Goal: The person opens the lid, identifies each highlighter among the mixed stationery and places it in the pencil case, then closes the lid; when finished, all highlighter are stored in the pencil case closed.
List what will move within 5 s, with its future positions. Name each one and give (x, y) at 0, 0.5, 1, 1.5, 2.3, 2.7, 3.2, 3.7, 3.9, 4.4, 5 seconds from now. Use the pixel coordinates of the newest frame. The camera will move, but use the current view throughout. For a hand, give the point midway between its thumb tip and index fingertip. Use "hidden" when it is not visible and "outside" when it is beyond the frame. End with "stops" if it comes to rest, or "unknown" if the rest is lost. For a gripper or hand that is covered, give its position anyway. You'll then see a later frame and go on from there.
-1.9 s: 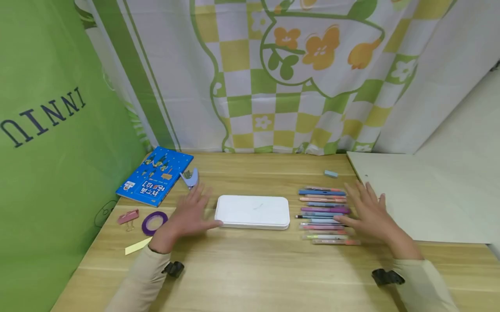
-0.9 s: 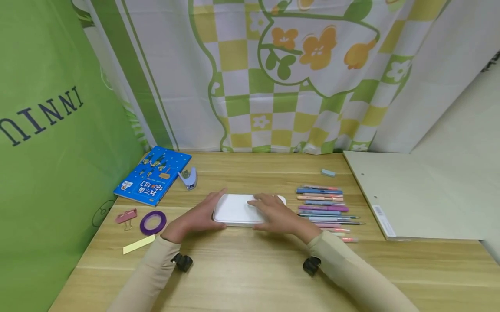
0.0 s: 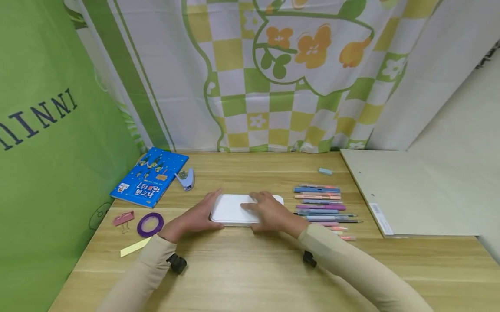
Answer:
slim orange-tipped highlighter: (319, 185) (319, 185) (319, 185) (319, 185) (319, 185) (319, 185) (317, 185) (314, 180) (304, 177) (256, 199) (248, 209)
right hand: (250, 215) (251, 209) (272, 188) (285, 175) (313, 179) (322, 181) (320, 183) (315, 180) (307, 177) (260, 197) (251, 207)

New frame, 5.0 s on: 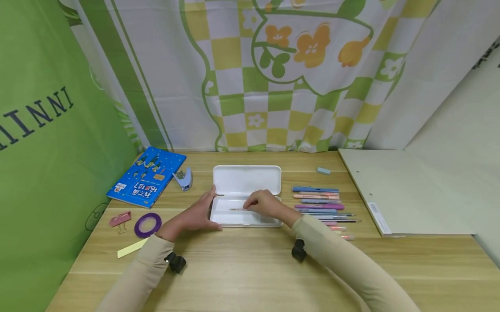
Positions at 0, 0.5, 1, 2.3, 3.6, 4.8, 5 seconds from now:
slim orange-tipped highlighter: (319, 193) (319, 193) (319, 193) (317, 191) (248, 206) stops
right hand: (249, 207) (279, 190) (318, 190) (313, 192) (249, 204) (315, 192) (313, 193)

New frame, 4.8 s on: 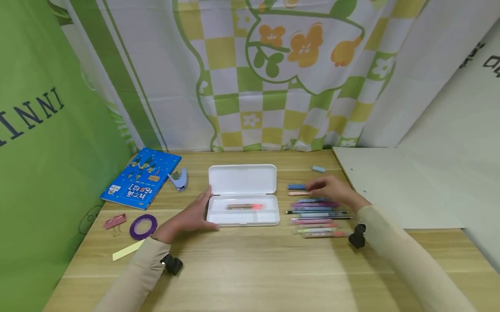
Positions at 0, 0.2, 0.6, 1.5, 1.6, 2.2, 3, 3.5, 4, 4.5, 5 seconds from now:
peach highlighter: (310, 193) (310, 193) (310, 194) (253, 204) (243, 210) (238, 206) (242, 201) stops
right hand: (310, 190) (308, 191) (307, 192) (255, 203) (243, 209) (238, 204) (242, 199) (250, 194) (293, 186) (316, 193) (312, 197)

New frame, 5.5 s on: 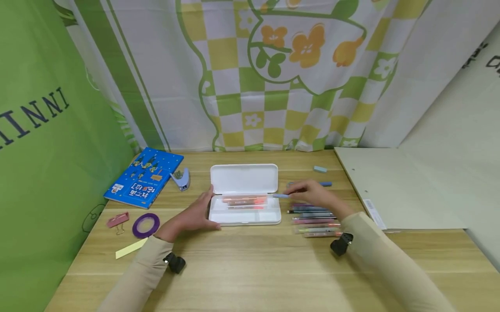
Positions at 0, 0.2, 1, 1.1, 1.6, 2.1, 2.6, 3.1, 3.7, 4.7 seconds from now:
gray-blue highlighter: (290, 196) (260, 207) (231, 218) (231, 218) (232, 213) stops
light blue highlighter: (313, 208) (313, 208) (313, 208) (313, 208) (313, 208) (313, 208) (313, 208) (314, 208) (281, 202) (234, 218)
right hand: (289, 194) (261, 204) (231, 215) (232, 214) (267, 201) (312, 204) (314, 204) (312, 205) (277, 200) (239, 213)

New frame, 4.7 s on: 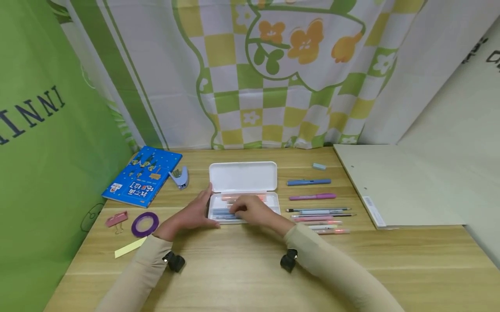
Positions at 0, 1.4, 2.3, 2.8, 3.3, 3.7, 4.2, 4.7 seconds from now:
pale lavender highlighter: (314, 212) (314, 212) (306, 202) (250, 202) (244, 203) stops
right hand: (238, 212) (322, 208) (309, 200) (261, 200) (251, 200) (263, 195) (297, 196) (315, 213)

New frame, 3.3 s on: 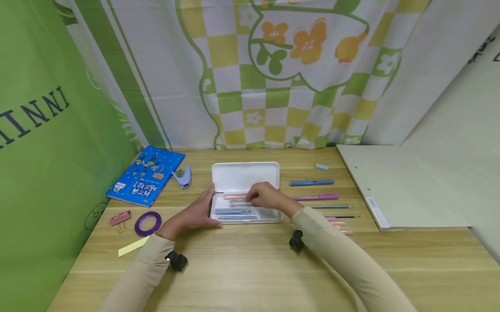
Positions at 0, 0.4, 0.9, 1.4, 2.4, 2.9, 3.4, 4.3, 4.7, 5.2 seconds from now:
pink highlighter: (316, 219) (316, 219) (316, 219) (316, 219) (303, 209) (242, 213) (235, 213) stops
right hand: (253, 200) (265, 195) (300, 196) (318, 213) (308, 208) (254, 211) (240, 212) (287, 198) (312, 210) (318, 220)

